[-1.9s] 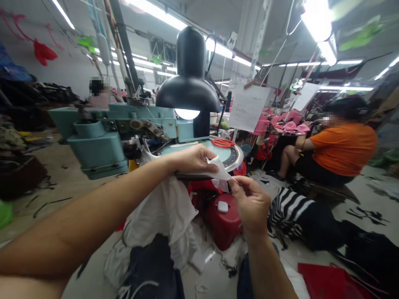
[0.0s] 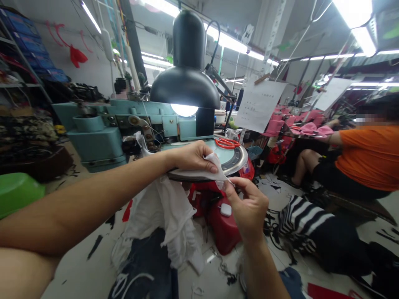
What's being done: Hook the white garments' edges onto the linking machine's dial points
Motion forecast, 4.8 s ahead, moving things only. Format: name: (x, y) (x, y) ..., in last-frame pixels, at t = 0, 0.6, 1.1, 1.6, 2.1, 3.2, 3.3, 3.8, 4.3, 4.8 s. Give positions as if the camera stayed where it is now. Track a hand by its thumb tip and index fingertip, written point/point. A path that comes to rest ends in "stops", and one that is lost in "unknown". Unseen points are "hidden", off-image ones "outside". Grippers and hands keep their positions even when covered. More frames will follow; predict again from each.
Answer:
white fabric band: (213, 170) (205, 170) (200, 172) (199, 171) (199, 172) (201, 170) (201, 170) (201, 170) (199, 171) (194, 172)
left hand: (219, 174)/(217, 173) (218, 175)/(219, 173) (226, 173)/(223, 173) (229, 174)/(224, 173) (229, 174)/(227, 173) (232, 172)/(226, 171) (232, 171)/(225, 171) (233, 170)/(226, 170) (232, 170)/(224, 170) (211, 164)/(212, 156)
right hand: (228, 184)/(227, 182) (227, 180)/(226, 179) (219, 180)/(218, 181) (219, 180)/(219, 184) (223, 178)/(223, 179) (226, 175)/(225, 178) (228, 174)/(226, 178) (230, 174)/(227, 178) (233, 179)/(227, 182) (173, 205)/(179, 198)

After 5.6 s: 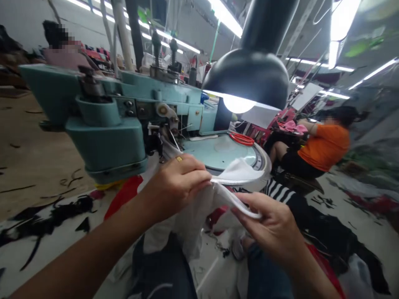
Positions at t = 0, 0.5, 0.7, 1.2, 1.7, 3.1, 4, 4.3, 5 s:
white knit garment: (196, 212) (211, 214) (212, 212) (204, 208) (193, 207) (189, 210) (192, 209) (197, 211) (192, 210)
left hand: (208, 184)/(211, 180) (209, 183)/(211, 182) (208, 187)/(211, 178) (241, 175)/(237, 175) (239, 184)/(232, 178) (244, 181)/(243, 182) (249, 183)/(239, 182) (248, 183)/(240, 182) (252, 185)/(243, 185)
right hand: (240, 212)/(233, 203) (247, 197)/(241, 201) (249, 183)/(247, 189) (241, 205)/(241, 199) (220, 185)/(219, 178) (216, 188)/(214, 194) (221, 190)/(219, 197) (244, 193)/(241, 193) (219, 190)/(217, 188)

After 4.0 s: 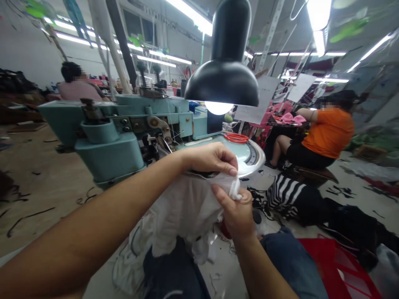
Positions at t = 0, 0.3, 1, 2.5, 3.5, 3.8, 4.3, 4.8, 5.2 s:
white knit garment: (192, 208) (197, 210) (192, 208) (200, 208) (210, 206) (216, 204) (210, 206) (214, 207) (216, 206)
left hand: (239, 177)/(232, 177) (239, 177)/(233, 177) (242, 178)/(235, 179) (242, 174)/(235, 176) (253, 174)/(250, 176) (253, 170)/(251, 174) (257, 172)/(250, 173) stops
right hand: (214, 186)/(214, 194) (238, 188)/(237, 188) (213, 186)/(213, 186) (234, 183)/(231, 185) (268, 180)/(263, 182) (245, 185)/(239, 180) (245, 183)/(244, 187) (238, 182)/(237, 188) (240, 180)/(240, 187)

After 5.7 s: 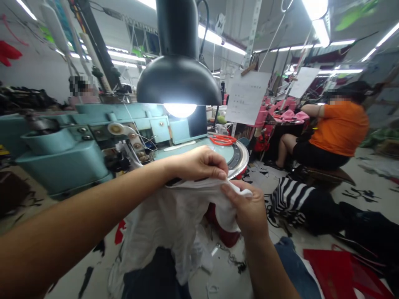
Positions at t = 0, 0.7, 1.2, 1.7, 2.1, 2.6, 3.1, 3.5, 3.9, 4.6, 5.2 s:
white knit garment: (180, 218) (193, 214) (195, 213) (192, 216) (199, 213) (202, 209) (211, 200) (216, 202) (217, 200) (223, 192) (220, 196)
left hand: (228, 177)/(223, 179) (239, 177)/(234, 178) (245, 176)/(236, 176) (242, 177)/(237, 177) (245, 171)/(236, 173) (245, 167)/(236, 171) (250, 177)/(240, 172) (245, 165)/(244, 169) (246, 166)/(243, 169) (246, 164)/(244, 169) (247, 163)/(241, 166)
right hand: (223, 187)/(222, 188) (235, 195)/(231, 191) (221, 188)/(223, 199) (237, 182)/(234, 182) (223, 185)/(220, 188) (234, 178)/(232, 182) (242, 174)/(243, 176) (238, 182)/(235, 180) (233, 180)/(236, 188) (238, 177)/(236, 180) (237, 176)/(237, 183)

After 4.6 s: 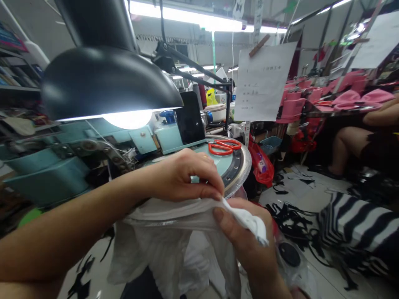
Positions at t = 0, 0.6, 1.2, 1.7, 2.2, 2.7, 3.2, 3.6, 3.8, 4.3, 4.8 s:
white knit garment: (175, 245) (174, 247) (165, 237) (147, 251) (158, 251) (141, 259) (106, 278) (89, 282) (79, 286) (76, 279) (58, 292)
red-handled scissors: (222, 147) (222, 147) (222, 147) (226, 149) (260, 193) (251, 196) (233, 204) (218, 212) (206, 212) (209, 209) (186, 213)
left hand: (224, 200)/(223, 204) (231, 195)/(226, 195) (226, 188)/(220, 191) (218, 219)/(202, 195) (214, 192)/(208, 192) (204, 223)/(196, 201) (182, 224)/(184, 208) (157, 216)/(160, 215) (148, 220)/(153, 211) (128, 226)/(135, 220) (120, 218)/(127, 215)
right hand: (217, 214)/(215, 217) (216, 212)/(220, 220) (263, 180)/(260, 181) (216, 136)/(224, 132) (253, 228)/(259, 188) (243, 219)/(255, 190) (217, 236)/(238, 198) (197, 248)/(225, 205) (183, 243)/(214, 205) (182, 255)/(216, 203) (167, 247)/(200, 210)

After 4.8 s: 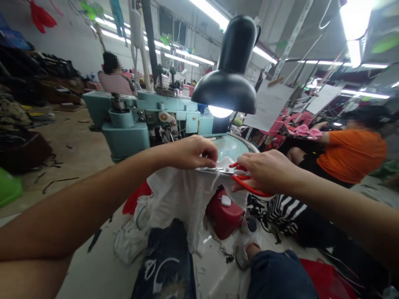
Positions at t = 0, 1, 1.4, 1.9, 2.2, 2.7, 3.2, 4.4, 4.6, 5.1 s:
white fabric band: hidden (228, 180) (226, 182) (218, 178) (217, 176) (216, 176) (217, 175) (220, 174) stops
red-handled scissors: (236, 172) (237, 150) stops
left hand: (214, 164)/(213, 165) (226, 188)/(227, 193) (205, 188)/(204, 193) (193, 176)/(190, 181) (193, 173)/(191, 179) (193, 171)/(191, 177) (188, 174)/(187, 175) (194, 177)/(196, 173) (198, 177)/(200, 174) (204, 178)/(205, 174)
right hand: (232, 185)/(243, 171) (246, 194)/(241, 187) (233, 182)/(229, 182) (221, 184)/(220, 193) (219, 181)/(217, 188) (218, 180)/(216, 188) (233, 177)/(234, 184) (241, 178)/(243, 184) stops

